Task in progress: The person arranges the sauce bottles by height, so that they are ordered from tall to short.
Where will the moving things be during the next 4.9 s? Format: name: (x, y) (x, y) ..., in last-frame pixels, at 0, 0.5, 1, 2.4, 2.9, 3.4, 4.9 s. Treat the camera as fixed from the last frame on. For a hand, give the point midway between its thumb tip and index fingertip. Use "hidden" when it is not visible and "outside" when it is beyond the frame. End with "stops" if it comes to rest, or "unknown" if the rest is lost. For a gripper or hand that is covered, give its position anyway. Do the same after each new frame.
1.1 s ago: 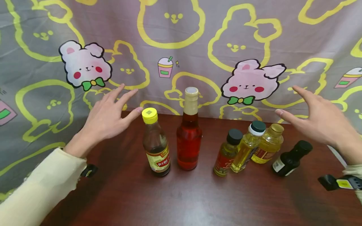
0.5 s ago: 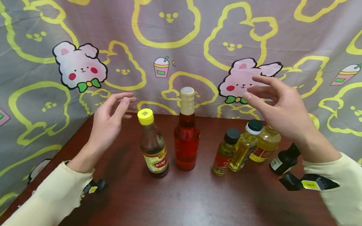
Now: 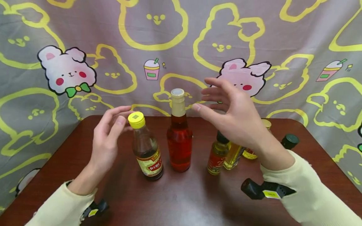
tall red bottle with gold foil neck: (179, 136) (179, 136) (179, 136) (179, 134) (179, 134) (179, 134) (164, 108)
left hand: (127, 113) (136, 126) (144, 136) (145, 144) stops
right hand: (198, 93) (176, 113) (176, 127) (178, 139) (177, 143) (176, 143) (162, 114)

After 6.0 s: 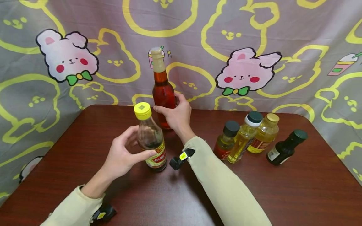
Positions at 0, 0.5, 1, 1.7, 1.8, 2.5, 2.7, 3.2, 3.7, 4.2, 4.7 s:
right hand: (162, 98) (163, 99) (162, 99) (163, 98) (163, 98) (166, 95) (167, 92) (174, 81) (216, 73) (257, 95) (252, 126)

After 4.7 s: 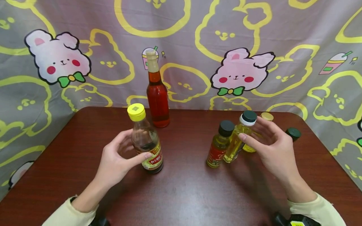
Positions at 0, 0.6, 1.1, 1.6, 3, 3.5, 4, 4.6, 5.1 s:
yellow-capped soy sauce bottle: (146, 140) (146, 140) (146, 140) (147, 140) (174, 105) (179, 98) (181, 98) stops
left hand: (145, 143) (145, 145) (146, 144) (148, 143) (173, 106) (179, 98) stops
right hand: (247, 126) (241, 134) (239, 137) (240, 138) stops

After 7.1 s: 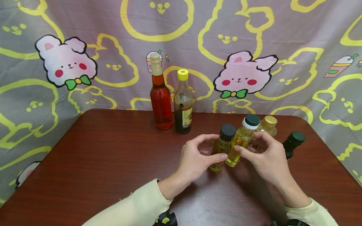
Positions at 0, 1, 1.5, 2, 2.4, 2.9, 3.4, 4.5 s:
slim oil bottle with green cap and white collar: (242, 140) (242, 140) (243, 139) (243, 137) (241, 125) (223, 111) (209, 108) (205, 108)
right hand: (242, 143) (242, 141) (242, 141) (242, 137) (240, 126) (222, 110) (210, 107) (205, 107)

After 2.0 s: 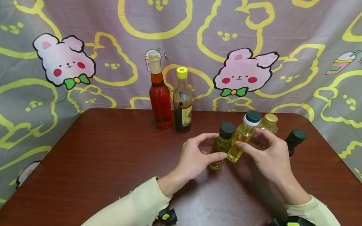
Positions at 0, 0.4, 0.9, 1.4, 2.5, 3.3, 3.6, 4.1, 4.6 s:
slim oil bottle with green cap and white collar: (243, 136) (241, 124) (222, 110) (208, 107) (204, 106) stops
right hand: (242, 136) (240, 125) (222, 109) (209, 105) (205, 106) (205, 106) (206, 105) (218, 98) (257, 103)

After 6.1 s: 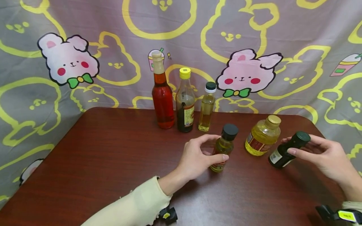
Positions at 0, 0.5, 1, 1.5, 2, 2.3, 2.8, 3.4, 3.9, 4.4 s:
small black-capped bottle with red label: (223, 148) (223, 148) (223, 148) (225, 146) (229, 133) (230, 123) (230, 116) (229, 113) stops
left hand: (225, 148) (225, 147) (224, 148) (227, 146) (231, 131) (232, 121) (231, 113) (230, 111) stops

